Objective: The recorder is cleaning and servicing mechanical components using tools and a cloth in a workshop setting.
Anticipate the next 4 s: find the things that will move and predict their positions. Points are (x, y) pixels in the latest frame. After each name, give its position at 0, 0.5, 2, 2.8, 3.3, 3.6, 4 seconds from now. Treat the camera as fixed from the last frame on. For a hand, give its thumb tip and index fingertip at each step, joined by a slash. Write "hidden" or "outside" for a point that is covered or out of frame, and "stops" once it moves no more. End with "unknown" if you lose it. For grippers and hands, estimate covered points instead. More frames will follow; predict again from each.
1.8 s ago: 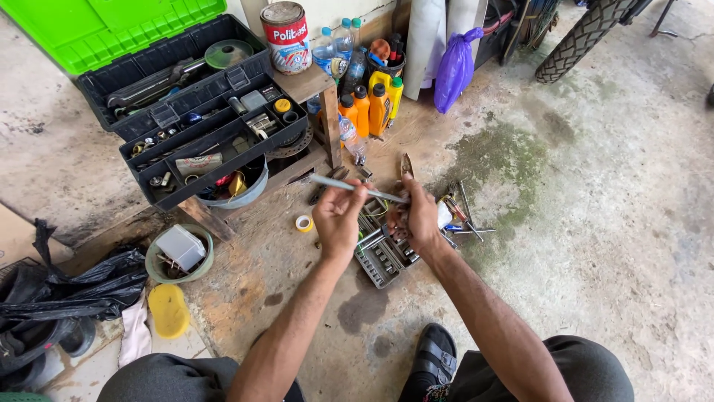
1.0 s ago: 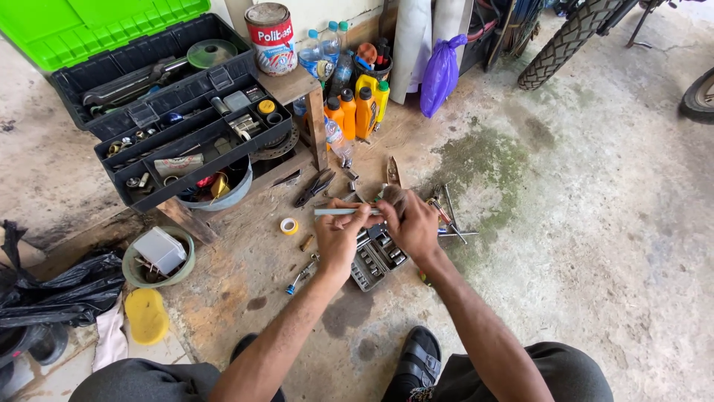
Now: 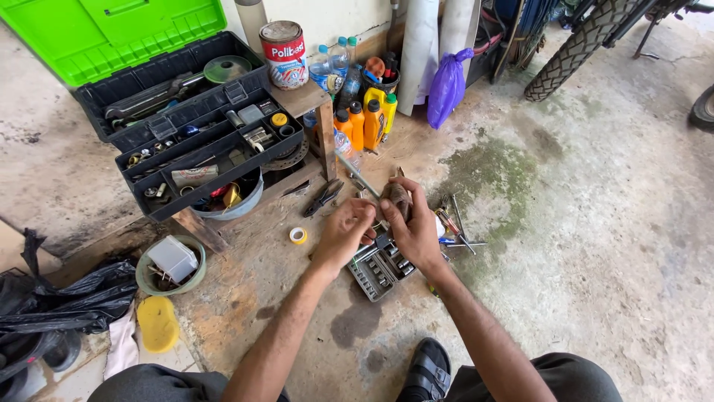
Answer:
brown cleaning cloth: (396, 200) (384, 211) (407, 203) (389, 225) (396, 216) (424, 197) (439, 194)
long silver hex key: (361, 181) (370, 229) (414, 181) (419, 193) (418, 189) (403, 202) (377, 203)
left hand: (372, 212)/(375, 208) (369, 214)/(370, 215) (383, 226)/(381, 226) (364, 214)/(371, 227) (368, 218)/(367, 220) (360, 221)/(358, 221) (327, 204)/(331, 204)
right hand: (384, 204)/(390, 185) (389, 211)/(385, 197) (402, 195)/(392, 198) (369, 232)/(366, 224) (378, 217)/(377, 217) (407, 196)/(406, 195) (428, 188)/(423, 187)

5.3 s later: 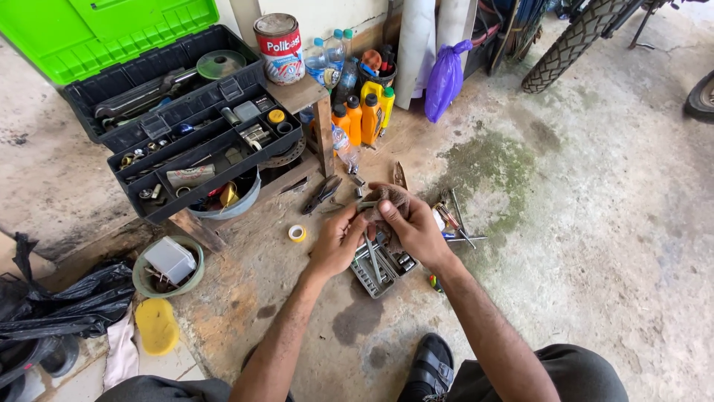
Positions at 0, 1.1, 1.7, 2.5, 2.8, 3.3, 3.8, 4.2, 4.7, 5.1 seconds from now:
brown cleaning cloth: (393, 204) (430, 216) (439, 211) (438, 213) (442, 203) (457, 167) (446, 166) (410, 178) (378, 202) (362, 208)
long silver hex key: (369, 232) (405, 221) (420, 216) (423, 216) (424, 207) (420, 173) (382, 168) (346, 183) (331, 201) (336, 202)
hex key set in black holder: (385, 240) (385, 240) (385, 240) (389, 239) (389, 241) (367, 205) (317, 199) (301, 211) (299, 216) (323, 213)
left hand: (367, 216)/(379, 214) (402, 227)/(396, 232) (401, 239)/(396, 236) (389, 248)/(382, 230) (391, 249)/(389, 232) (375, 206)/(373, 191) (331, 194)/(319, 187) (318, 208)/(305, 199) (307, 217)/(301, 203) (332, 215)/(325, 198)
right hand: (387, 202)/(371, 185) (409, 225)/(413, 225) (435, 211)/(438, 218) (437, 210)/(439, 216) (440, 199)/(443, 208) (445, 169)/(445, 171) (423, 164)/(423, 159) (386, 179)/(387, 172) (355, 204)/(354, 196) (340, 217)/(344, 207)

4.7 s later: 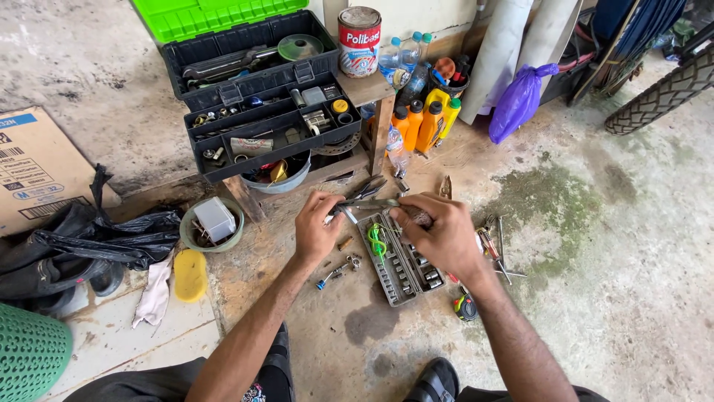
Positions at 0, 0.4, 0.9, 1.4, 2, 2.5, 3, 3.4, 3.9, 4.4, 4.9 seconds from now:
brown cleaning cloth: (419, 217) (401, 219) (407, 216) (405, 220) (407, 225) (417, 222) (419, 231) (424, 212) (413, 222) (415, 222) (425, 218)
long silver hex key: (373, 204) (377, 207) (376, 205) (379, 206) (381, 211) (384, 213) (383, 213) (384, 207) stops
hex key set in black holder: (338, 210) (361, 213) (364, 211) (368, 213) (371, 217) (372, 219) (371, 220) (371, 214) (376, 219) stops
left hand: (345, 214)/(343, 199) (370, 218)/(367, 199) (375, 218)/(368, 199) (376, 225)/(369, 205) (379, 234)/(372, 211) (382, 238)/(378, 207) (384, 235)/(380, 200) (382, 228)/(377, 203) (388, 231)/(380, 201) (395, 231)/(389, 199) (385, 233)/(390, 207)
right hand: (396, 214)/(397, 206) (377, 222)/(384, 213) (389, 214)/(390, 198) (392, 212)/(391, 187) (385, 230)/(388, 204) (397, 219)/(394, 211) (399, 216)/(400, 219) (399, 212)/(397, 207) (392, 222)/(398, 207) (412, 218)/(411, 200) (401, 221)/(398, 202)

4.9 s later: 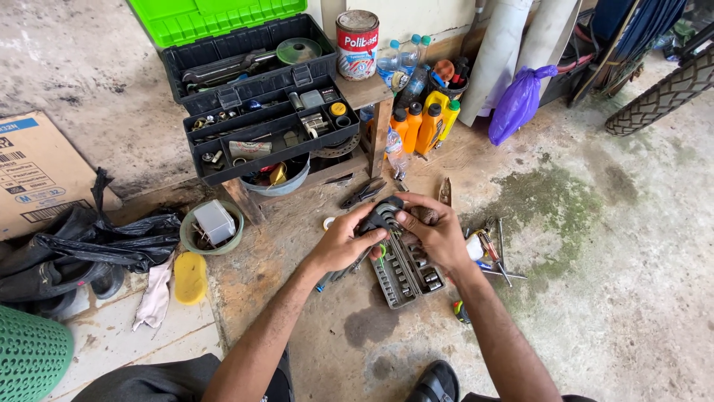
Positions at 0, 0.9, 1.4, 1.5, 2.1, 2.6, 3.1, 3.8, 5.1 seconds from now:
brown cleaning cloth: (422, 219) (424, 221) (435, 204) (416, 209) (403, 212) (422, 211) (418, 214) (399, 201) (435, 216)
hex key set in black holder: (378, 219) (386, 223) (380, 225) (379, 230) (383, 234) (374, 216) (377, 218) (372, 226) (396, 241)
left hand: (382, 234)/(387, 208) (387, 241)/(395, 235) (383, 241)/(387, 230) (384, 242)/(389, 232) (391, 247)/(391, 246) (379, 229)/(378, 225) (382, 230)/(387, 229) (383, 233)/(384, 225) (398, 257)/(392, 250)
right hand: (398, 222)/(394, 203) (404, 218)/(401, 205) (453, 180)/(455, 175) (425, 190)/(413, 183) (396, 205)/(394, 196) (419, 196)/(412, 196) (399, 215)/(397, 208) (392, 223)/(380, 209) (427, 205)/(422, 210)

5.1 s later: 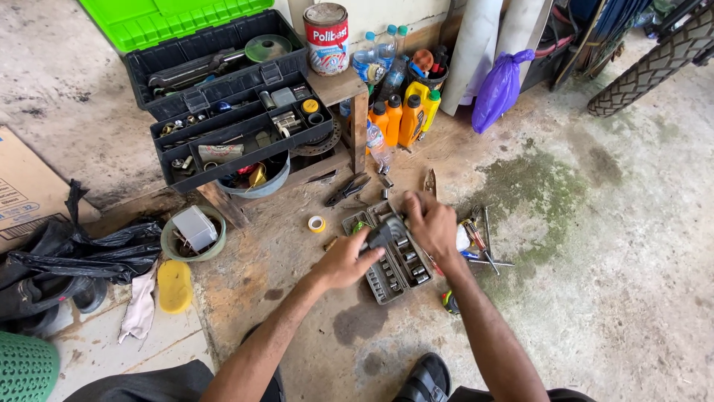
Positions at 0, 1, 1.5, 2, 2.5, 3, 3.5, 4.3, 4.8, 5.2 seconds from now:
brown cleaning cloth: (417, 209) (392, 229) (390, 208) (377, 236) (387, 231) (378, 218) (398, 198) (379, 221) (383, 218) (388, 205)
hex key set in black holder: (379, 236) (370, 208) (367, 216) (361, 212) (363, 213) (378, 237) (376, 223) (361, 213) (342, 213) (320, 207)
left hand: (381, 252)/(376, 245) (362, 222)/(374, 210) (348, 213)/(371, 245) (339, 208)/(368, 233) (342, 209)/(369, 240) (369, 236)/(369, 211) (362, 239)/(362, 215) (366, 222)/(372, 216) (352, 238)/(358, 221) (324, 219)/(328, 217)
right hand: (408, 198)/(405, 204) (390, 216)/(383, 214) (383, 215)/(386, 192) (373, 236)/(371, 225) (387, 226)/(382, 216) (385, 223)/(371, 213) (406, 206)/(390, 198) (379, 219)/(373, 207) (387, 219)/(375, 212) (368, 206)/(373, 187)

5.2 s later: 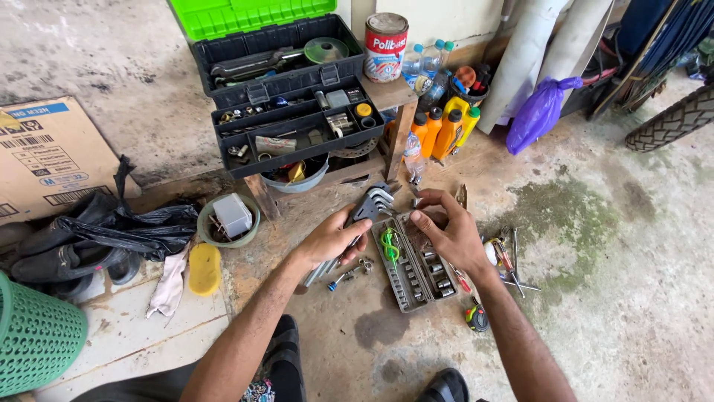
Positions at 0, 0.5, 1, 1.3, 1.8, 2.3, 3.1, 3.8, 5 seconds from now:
brown cleaning cloth: (435, 217) (389, 210) (353, 177) (342, 170) (330, 133) (315, 57) (308, 68) (309, 79) (308, 55)
hex key set in black holder: (364, 211) (351, 195) (307, 168) (297, 161) (285, 130) (275, 60) (274, 69) (277, 81) (267, 70)
left hand: (367, 223)/(368, 222) (344, 210)/(346, 208) (291, 194)/(289, 184) (281, 184)/(274, 165) (267, 148)/(263, 131) (260, 59)/(256, 64) (261, 70)/(260, 67) (263, 80)/(263, 76) (256, 76)/(255, 70)
right hand: (416, 216)/(420, 198) (357, 196)/(357, 179) (322, 164)/(328, 150) (307, 156)/(315, 142) (298, 122)/(304, 114) (285, 47)/(291, 46) (282, 63)/(290, 65) (287, 78)/(300, 77) (286, 39)/(293, 39)

